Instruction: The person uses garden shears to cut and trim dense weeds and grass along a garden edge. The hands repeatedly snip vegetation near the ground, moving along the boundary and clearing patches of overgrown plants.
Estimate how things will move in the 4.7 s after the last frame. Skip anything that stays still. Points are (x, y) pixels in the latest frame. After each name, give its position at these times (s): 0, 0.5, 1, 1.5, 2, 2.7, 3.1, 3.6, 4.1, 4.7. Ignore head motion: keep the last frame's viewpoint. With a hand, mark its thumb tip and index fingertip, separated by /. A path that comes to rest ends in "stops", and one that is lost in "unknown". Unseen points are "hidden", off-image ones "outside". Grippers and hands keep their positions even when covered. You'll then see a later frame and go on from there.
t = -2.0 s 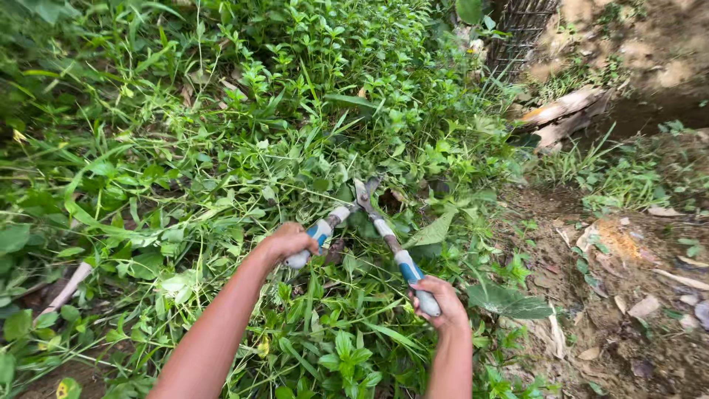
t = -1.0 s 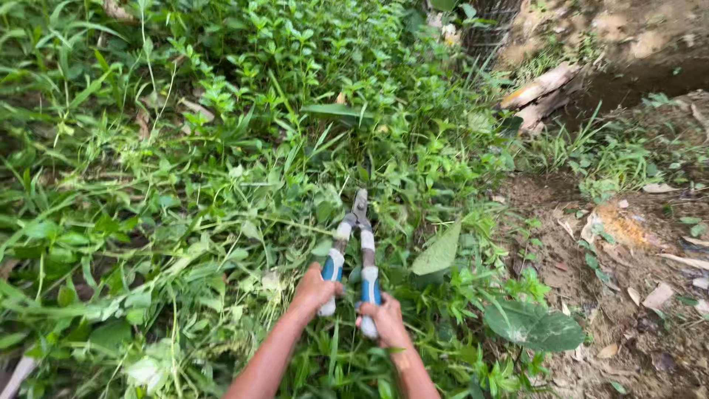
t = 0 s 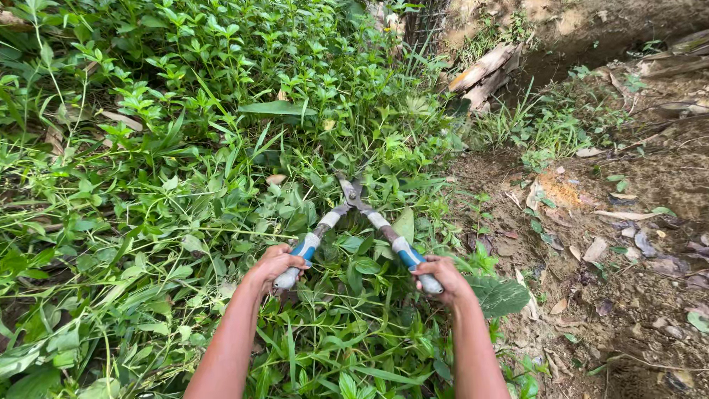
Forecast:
garden shears with blue and white handles: (353, 203) (376, 206) (370, 209) (375, 208) (370, 206) (393, 204) (386, 196) (377, 198) (375, 190) (368, 190)
left hand: (313, 266)/(308, 259) (335, 271)/(328, 260) (330, 261)/(323, 252) (346, 262)/(331, 252) (296, 260)/(294, 248) (347, 250)/(336, 243) (363, 249)/(349, 237) (339, 239)/(333, 235) (340, 237)/(336, 234) (345, 255)/(331, 241)
right hand: (410, 270)/(410, 261) (426, 292)/(424, 280) (403, 283)/(404, 277) (392, 281)/(400, 277) (418, 302)/(421, 287) (418, 282)/(420, 277) (387, 268)/(388, 268) (410, 269)/(408, 268) (406, 264)/(405, 262) (396, 284)/(398, 276)

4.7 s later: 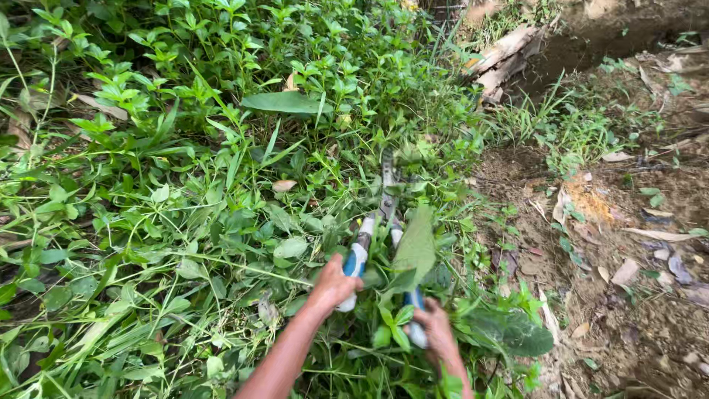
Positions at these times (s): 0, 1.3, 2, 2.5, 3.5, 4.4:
garden shears with blue and white handles: (388, 206) (362, 180) (361, 202) (308, 175) (300, 168) (326, 162)
left hand: (359, 284)/(344, 266) (343, 256)/(326, 245) (284, 307)/(277, 290) (267, 273)/(257, 259) (259, 264)/(247, 252) (278, 249)/(269, 236)
right hand: (414, 313)/(416, 302) (388, 263)/(395, 253) (486, 308)/(473, 286) (394, 266)/(393, 253) (406, 248)/(402, 231) (406, 246)/(404, 241)

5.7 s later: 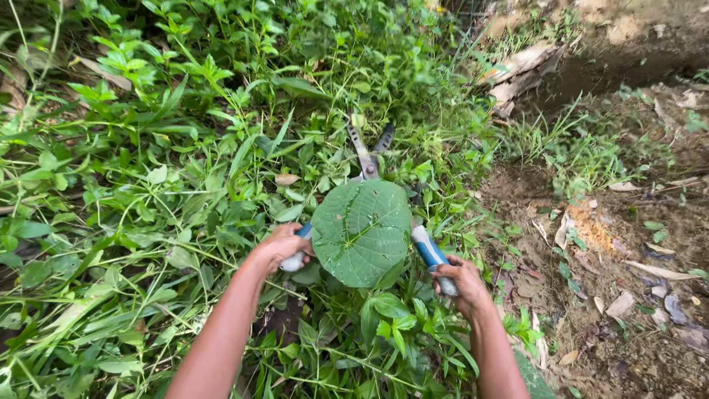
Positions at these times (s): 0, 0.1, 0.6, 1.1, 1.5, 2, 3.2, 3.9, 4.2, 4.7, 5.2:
garden shears with blue and white handles: (370, 172) (372, 168) (371, 184) (386, 177) (372, 170) (332, 170) (205, 180) (164, 226) (146, 189) (124, 234) (143, 282)
left hand: (311, 248)/(312, 237) (323, 241)/(321, 230) (300, 267)/(301, 253) (337, 250)/(333, 241) (329, 227)/(326, 224) (301, 267)/(289, 252) (238, 280)/(203, 266) (122, 385)/(113, 361) (136, 319)/(127, 301) (173, 359)/(144, 337) outside
right hand: (439, 272)/(435, 258) (429, 264)/(427, 252) (463, 294)/(460, 270) (445, 278)/(444, 264) (429, 263)/(429, 249) (422, 269)/(417, 250) (274, 286)/(276, 267) (321, 292)/(318, 269) (278, 251)/(282, 236) (250, 325)/(254, 300) (355, 337)/(351, 305)

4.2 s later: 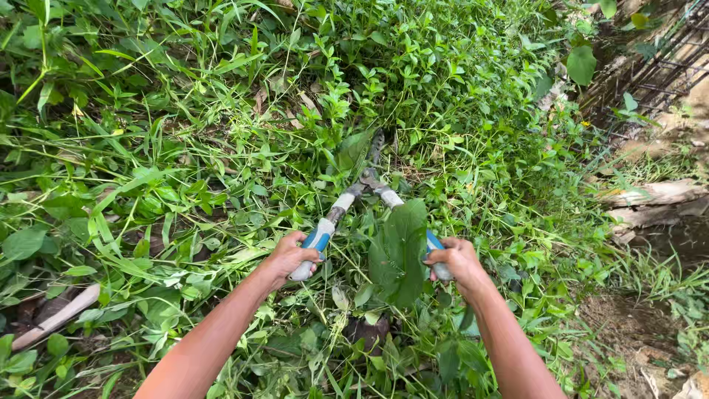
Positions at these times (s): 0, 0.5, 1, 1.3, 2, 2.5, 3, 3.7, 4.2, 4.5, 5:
garden shears with blue and white handles: (369, 181) (348, 200) (359, 230) (337, 225) (350, 199) (393, 179) (396, 156) (388, 142) (395, 156) (373, 149) (374, 137)
left hand: (316, 258)/(312, 245) (327, 297)/(313, 273) (282, 354)/(285, 323) (272, 342)/(272, 314) (320, 286)/(311, 267) (340, 257)/(335, 239) (346, 213)/(343, 203) (334, 208)/(331, 196) (370, 233)/(361, 219) (326, 229)/(322, 214) (341, 206)/(334, 198)
right hand: (431, 259)/(432, 252) (392, 300)/(395, 286) (480, 345)/(477, 324) (443, 324)/(439, 305) (386, 298)/(396, 280) (442, 279)/(445, 264) (442, 227)/(446, 223) (456, 214)/(457, 205) (428, 239)/(434, 228) (436, 231)/(437, 219) (419, 211)/(422, 203)

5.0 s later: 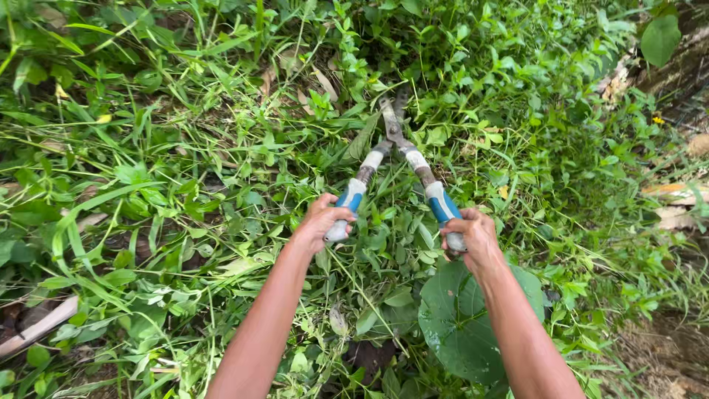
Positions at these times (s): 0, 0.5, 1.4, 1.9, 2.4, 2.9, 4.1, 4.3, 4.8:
garden shears with blue and white handles: (394, 135) (373, 164) (355, 166) (426, 180) (457, 157) (450, 137) (446, 155) (450, 153) (459, 158)
left hand: (354, 216)/(346, 204) (347, 270)/(334, 252) (363, 257)/(347, 243) (351, 277)/(348, 253) (402, 229)/(394, 211) (416, 218)/(401, 200) (422, 219)/(404, 199) (421, 218)/(404, 195) (426, 222)/(412, 202)
right hand: (445, 226)/(449, 214) (440, 264)/(445, 244) (393, 258)/(402, 240) (507, 300)/(504, 278) (513, 255)/(513, 242) (487, 230)/(492, 222) (465, 259)/(471, 251) (479, 263)/(480, 253) (497, 269)/(492, 255)

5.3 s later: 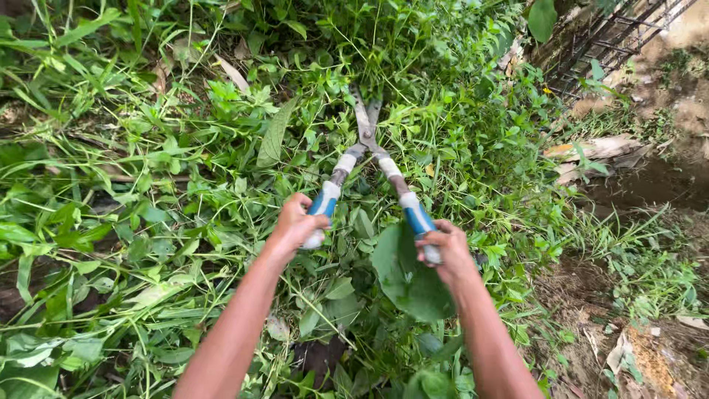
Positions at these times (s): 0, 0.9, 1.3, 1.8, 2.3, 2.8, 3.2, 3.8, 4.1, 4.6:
garden shears with blue and white handles: (367, 142) (348, 125) (351, 123) (397, 142) (410, 143) (418, 163) (409, 148) (381, 142) (393, 138) (396, 152)
left hand: (328, 223)/(317, 207) (295, 217)/(286, 198) (347, 218)/(328, 205) (348, 232)/(340, 210) (376, 229)/(361, 211) (366, 259)/(355, 233) (368, 226)/(355, 208) (383, 215)/(362, 201) (368, 217)/(351, 203) (360, 296)/(348, 285)
right hand: (422, 239)/(423, 223) (442, 218)/(438, 200) (385, 220)/(395, 203) (495, 222)/(489, 208) (506, 234)/(499, 218) (560, 259)/(541, 238) (502, 237)/(495, 225) (407, 223)/(413, 214) (433, 221)/(435, 210) (498, 276)/(494, 245)

